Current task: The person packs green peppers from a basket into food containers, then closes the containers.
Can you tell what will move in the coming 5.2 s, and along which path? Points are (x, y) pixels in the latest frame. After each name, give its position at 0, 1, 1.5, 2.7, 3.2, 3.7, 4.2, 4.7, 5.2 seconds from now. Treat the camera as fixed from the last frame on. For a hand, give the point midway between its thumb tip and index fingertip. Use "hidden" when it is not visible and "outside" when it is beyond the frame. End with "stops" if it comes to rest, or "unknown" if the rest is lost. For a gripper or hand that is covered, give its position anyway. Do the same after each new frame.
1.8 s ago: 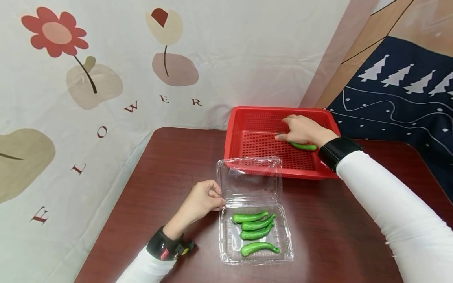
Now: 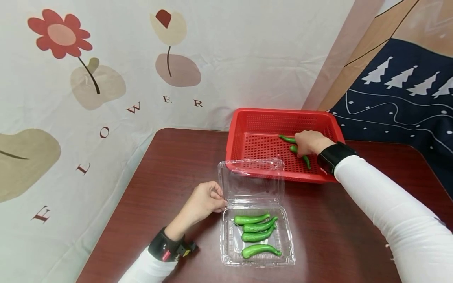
green pepper: (302, 154) (288, 122) (290, 123) (257, 208) (255, 228) (255, 231) stops
right hand: (301, 153) (291, 126) (294, 127) (262, 211) (261, 232) (261, 235) (263, 217) (272, 170) (274, 135)

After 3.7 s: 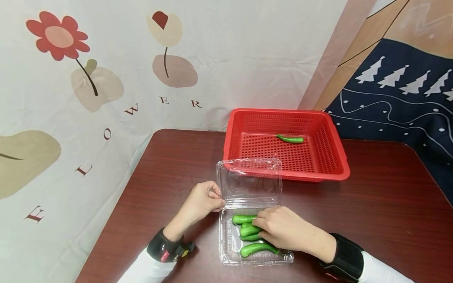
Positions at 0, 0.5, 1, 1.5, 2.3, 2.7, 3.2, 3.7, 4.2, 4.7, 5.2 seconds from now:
green pepper: (291, 140) (291, 140) (291, 140) (287, 139) (282, 137) (288, 142) (286, 149) (285, 150) (282, 137) (283, 130) (285, 129)
right hand: (259, 234) (260, 215) (268, 169) (271, 134) (286, 141) (290, 144) (287, 145) (289, 151) (287, 140) (286, 135) (288, 133)

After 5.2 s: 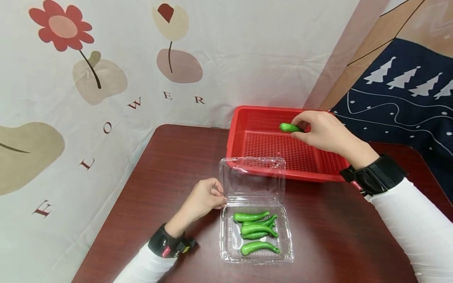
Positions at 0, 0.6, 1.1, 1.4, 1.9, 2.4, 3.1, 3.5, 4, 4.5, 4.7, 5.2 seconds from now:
green pepper: (291, 128) (292, 146) (274, 187) (264, 204) (255, 218) (254, 220) (279, 218) stops
clear plastic clamshell container: (255, 215) (255, 215) (255, 215) (255, 215) (255, 215) (255, 215) (259, 215) (264, 214) (268, 213) (271, 213) (271, 213) (273, 219)
left hand: (225, 199) (226, 200) (226, 200) (225, 200) (226, 200) (226, 200) (230, 200) (236, 198) (240, 195) stops
right hand: (294, 132) (292, 152) (273, 190) (265, 207) (258, 222) (257, 223) (270, 208) (291, 186) (307, 167) (311, 171) (314, 177) (319, 201)

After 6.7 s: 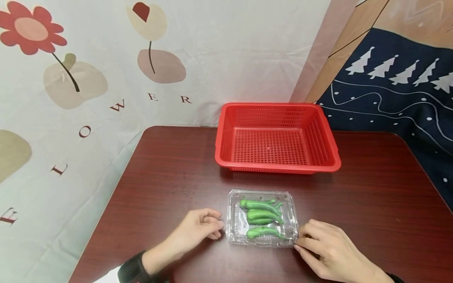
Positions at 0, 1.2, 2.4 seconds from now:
left hand: (223, 223) (228, 235) unknown
right hand: (299, 251) (308, 234) unknown

